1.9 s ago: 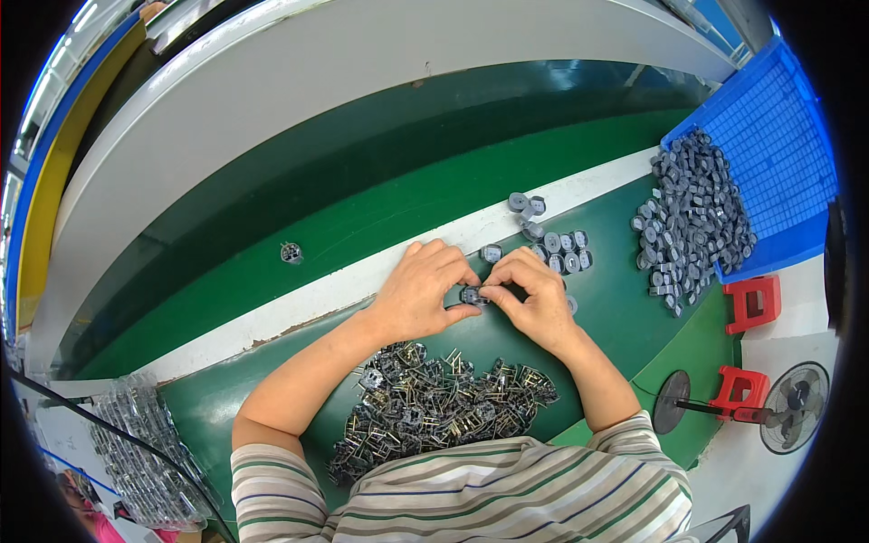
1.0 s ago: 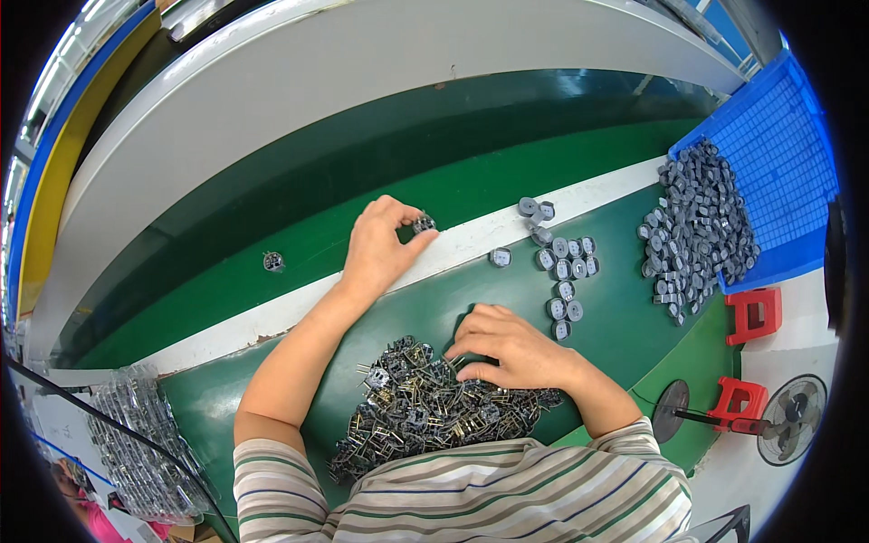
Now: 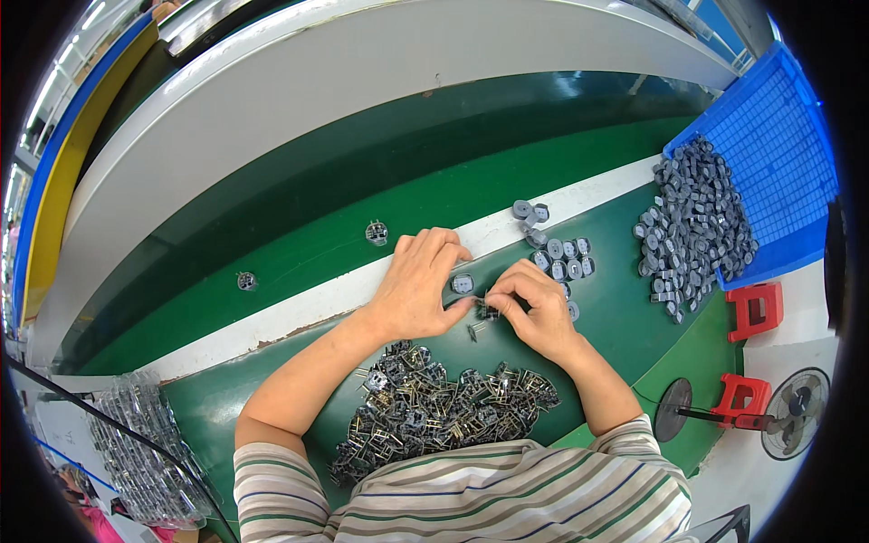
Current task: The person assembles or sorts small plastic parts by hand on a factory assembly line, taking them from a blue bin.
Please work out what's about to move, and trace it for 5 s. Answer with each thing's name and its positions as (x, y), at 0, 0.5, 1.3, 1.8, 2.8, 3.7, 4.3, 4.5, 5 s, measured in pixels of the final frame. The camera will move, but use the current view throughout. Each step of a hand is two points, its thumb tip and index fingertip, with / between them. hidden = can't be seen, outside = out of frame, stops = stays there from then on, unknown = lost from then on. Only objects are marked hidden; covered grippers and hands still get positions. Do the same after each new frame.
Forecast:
grey plastic cap: (462, 284) (462, 285) (464, 291) (467, 289) (475, 302) (473, 305) (422, 232) (392, 226) (392, 226)
metal pin insert: (485, 311) (477, 310) (475, 337) (480, 309) (481, 306) (475, 304) hidden hidden hidden
left hand: (468, 299)/(466, 272) (465, 301)/(464, 276) (460, 305)/(464, 280) (467, 304)/(465, 278) (474, 319)/(472, 293) (475, 324)/(473, 297) (433, 242)/(421, 228) (413, 233)/(398, 205) (462, 281)/(467, 253)
right hand: (486, 304)/(492, 301) (488, 306)/(493, 296) (487, 338)/(479, 332) (486, 313)/(490, 307) (487, 307)/(490, 296) (485, 301)/(494, 298) (516, 245)/(529, 203) (517, 241)/(518, 203) (511, 284)/(490, 249)

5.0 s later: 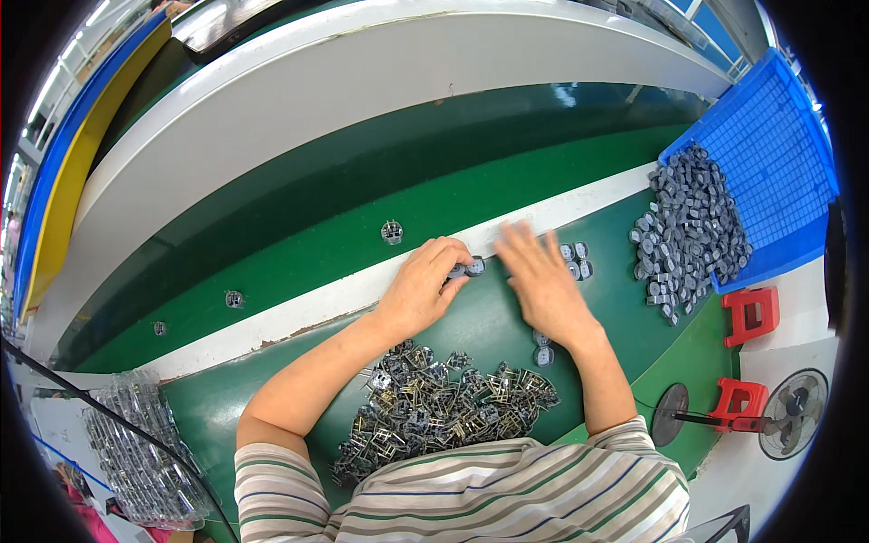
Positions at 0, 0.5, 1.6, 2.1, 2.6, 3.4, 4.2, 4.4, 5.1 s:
grey plastic cap: (474, 266) (480, 273) (485, 307) (487, 307) (480, 271) (275, 278) stops
grey plastic cap: (455, 271) (453, 276) (462, 309) (460, 312) (451, 322) (464, 303) (472, 292) (473, 295) (476, 303)
metal pin insert: hidden (461, 366) (482, 310) (480, 309) hidden hidden hidden hidden hidden
metal pin insert: hidden hidden hidden hidden hidden hidden (492, 288) (496, 291) (473, 303)
left hand: (463, 284)/(468, 257) (467, 288)/(470, 260) (483, 332)/(476, 302) (482, 330)/(476, 306) (478, 294)/(470, 271) (466, 320)/(474, 303) (466, 311)/(480, 281) (469, 311)/(480, 282) (476, 321)/(471, 292)
right hand: (511, 287)/(490, 254) (468, 365)/(464, 356) (489, 307)/(500, 301) (488, 309)/(502, 307) (487, 370)/(488, 352) (517, 326)/(511, 308) (505, 290)/(506, 284) (511, 285)/(512, 279) (485, 300)/(489, 294)

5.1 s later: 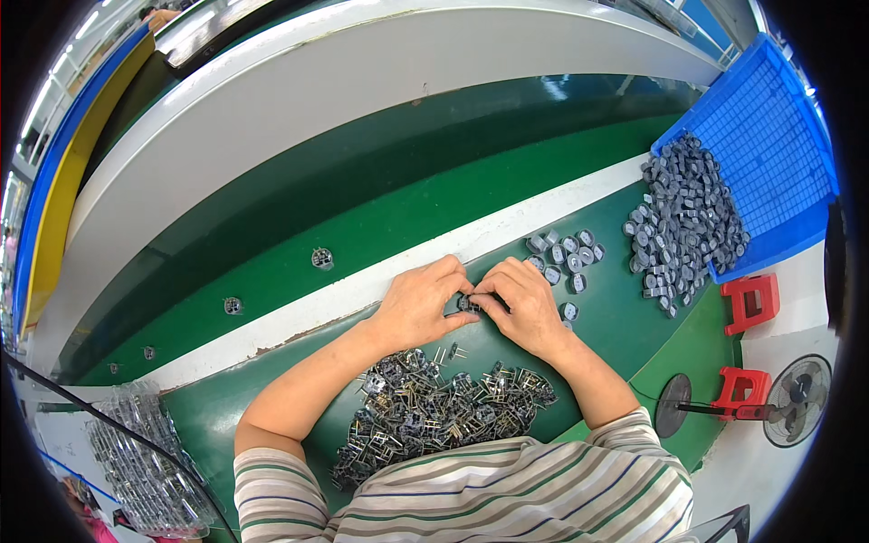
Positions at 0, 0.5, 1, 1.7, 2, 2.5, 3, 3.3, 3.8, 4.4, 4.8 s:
grey plastic cap: (466, 304) (456, 279) (316, 258) stops
grey plastic cap: hidden hidden hidden (468, 293) (471, 294) (468, 304) (471, 307) (416, 230) (375, 240) stops
grey plastic cap: hidden hidden hidden (449, 293) (450, 294) (453, 304) (440, 306) (432, 308) (432, 307) (450, 285) (458, 293)
grey plastic cap: hidden hidden (505, 273) (484, 270) stops
left hand: (471, 321)/(465, 291) (466, 303)/(458, 277) (462, 285)/(462, 239) (465, 309)/(469, 281) (467, 311)/(468, 285) (472, 321)/(469, 296) (474, 321)/(470, 296) (425, 242)/(416, 221) (443, 319)/(458, 299) (457, 300)/(455, 270) (464, 310)/(458, 280)
right hand: (480, 299)/(483, 293) (495, 286)/(501, 272) (510, 286)/(515, 259) (496, 307)/(498, 305) (507, 309)/(516, 307) (481, 299)/(488, 295) (479, 303)/(490, 295) (451, 368)/(451, 348) (466, 340)/(462, 334) (484, 317)/(493, 308) (485, 296)/(493, 292)

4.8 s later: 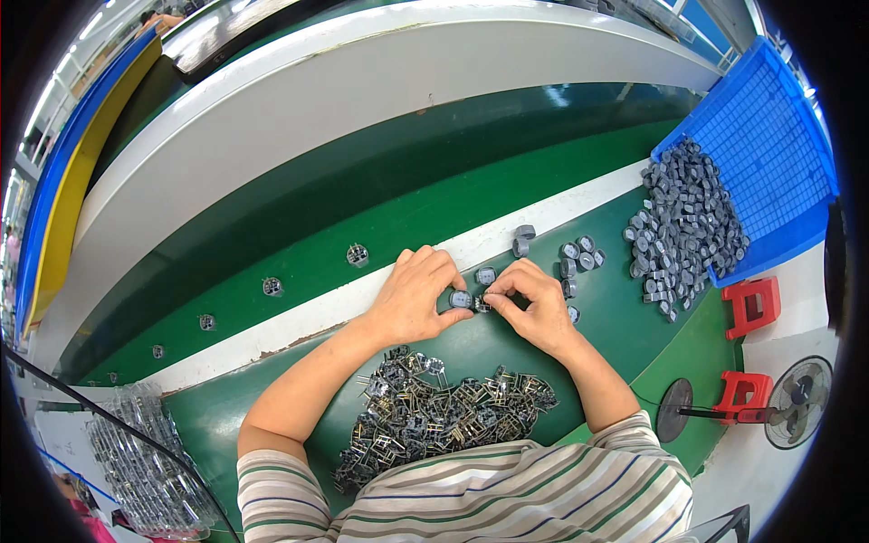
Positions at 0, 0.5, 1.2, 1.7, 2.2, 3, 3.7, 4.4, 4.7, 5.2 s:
grey plastic cap: (460, 299) (464, 307) (467, 312) (404, 235) (200, 321) stops
grey plastic cap: (485, 276) (485, 276) (485, 276) (485, 276) (478, 284) (467, 298) (472, 308) (403, 232) (263, 294) (263, 294)
grey plastic cap: hidden hidden hidden hidden hidden hidden hidden hidden (478, 299) (497, 294)
metal pin insert: hidden hidden hidden hidden (474, 334) (499, 301) (473, 307) hidden hidden hidden
left hand: (466, 315)/(460, 286) (467, 322)/(472, 294) (468, 329)/(464, 303) (412, 248)/(397, 232) (469, 317)/(485, 282) (464, 313)/(466, 289) (472, 323)/(469, 300) (411, 244)/(399, 219) (469, 305)/(473, 268) (469, 311)/(475, 278)
right hand: (486, 301)/(495, 297) (496, 289)/(505, 288) (480, 311)/(482, 304) (464, 394)/(457, 373) (480, 343)/(485, 337) (497, 299)/(500, 293) (482, 304)/(486, 298) (508, 271)/(504, 250) (479, 301)/(477, 288) (501, 292)/(500, 282)

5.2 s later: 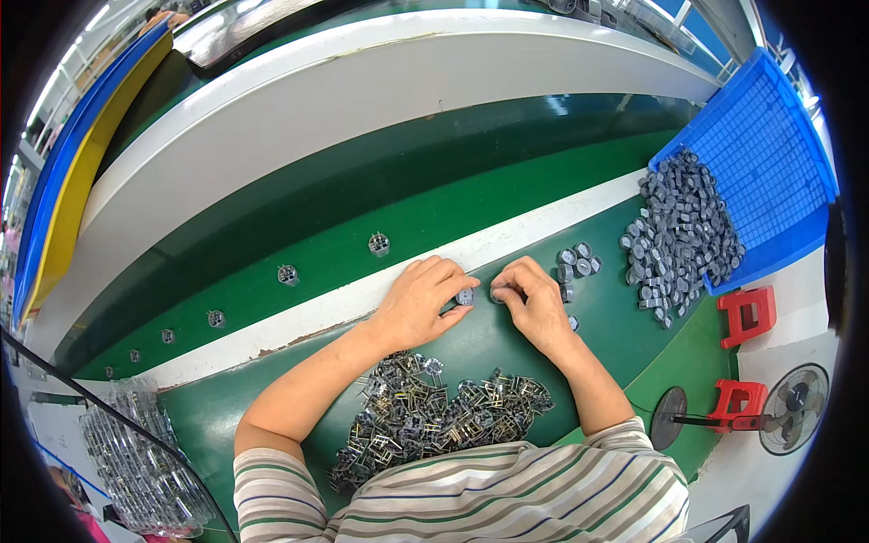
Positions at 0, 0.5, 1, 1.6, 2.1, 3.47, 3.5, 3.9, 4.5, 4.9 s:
grey plastic cap: (464, 296) (466, 295) (464, 293) (462, 293) (462, 296) (432, 257) (424, 248) (382, 242) stops
grey plastic cap: (497, 295) (501, 282) (501, 282) (501, 282) (501, 282) (501, 282) (501, 282) (501, 282) (446, 297) (450, 294)
left hand: (466, 314)/(473, 282) (463, 315)/(471, 287) (465, 312)/(462, 286) (462, 307)/(457, 285) (464, 308)/(459, 287) (445, 277)/(433, 260) (435, 263)/(421, 249) (453, 282)/(458, 248) (467, 305)/(472, 282) (463, 308)/(480, 281)
right hand: (498, 296)/(498, 286) (463, 381)/(460, 366) (459, 393)/(462, 386) (483, 306)/(492, 302) (490, 298)/(512, 296) (515, 357)/(508, 328) (528, 376)/(514, 346) (487, 356)/(487, 347) (491, 369)/(481, 354) (485, 315)/(480, 296)

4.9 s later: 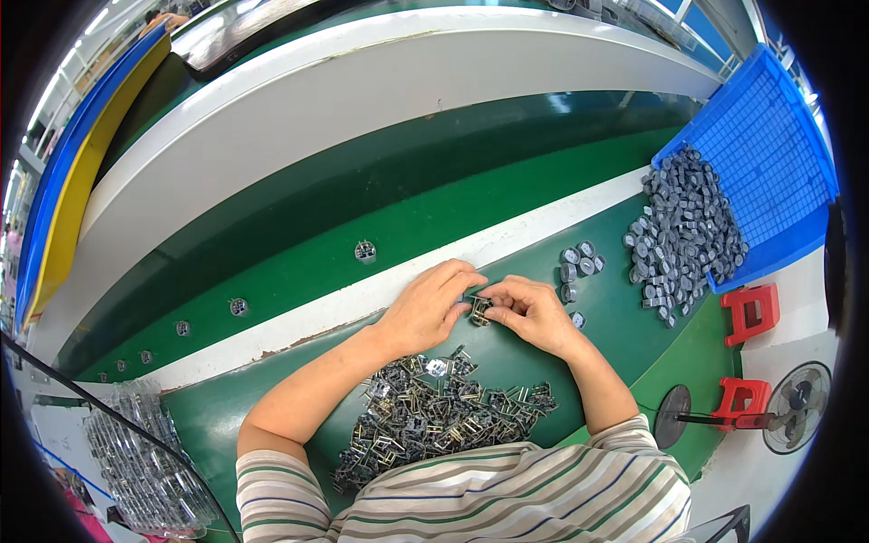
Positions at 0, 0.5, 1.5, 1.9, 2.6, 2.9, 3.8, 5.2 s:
grey plastic cap: (453, 295) (458, 291) (462, 290) (463, 301) (470, 307) (429, 253) (381, 246) (381, 246)
grey plastic cap: hidden hidden hidden hidden hidden hidden (456, 295) (472, 307)
metal pin insert: (479, 310) (499, 289) (486, 299) (481, 300) (470, 307) hidden hidden hidden
left hand: (466, 308)/(483, 281) (470, 310)/(471, 278) (470, 307)/(469, 276) (470, 319)/(468, 287) (472, 323)/(468, 297) (436, 268)/(427, 249) (470, 310)/(479, 262) (474, 324)/(474, 299)
right hand: (488, 315)/(483, 296) (503, 287)/(504, 280) (491, 296)/(494, 295) (487, 296)/(492, 288) (475, 308)/(488, 300) (540, 270)/(553, 232) (510, 309)/(510, 285) (486, 305)/(493, 300)

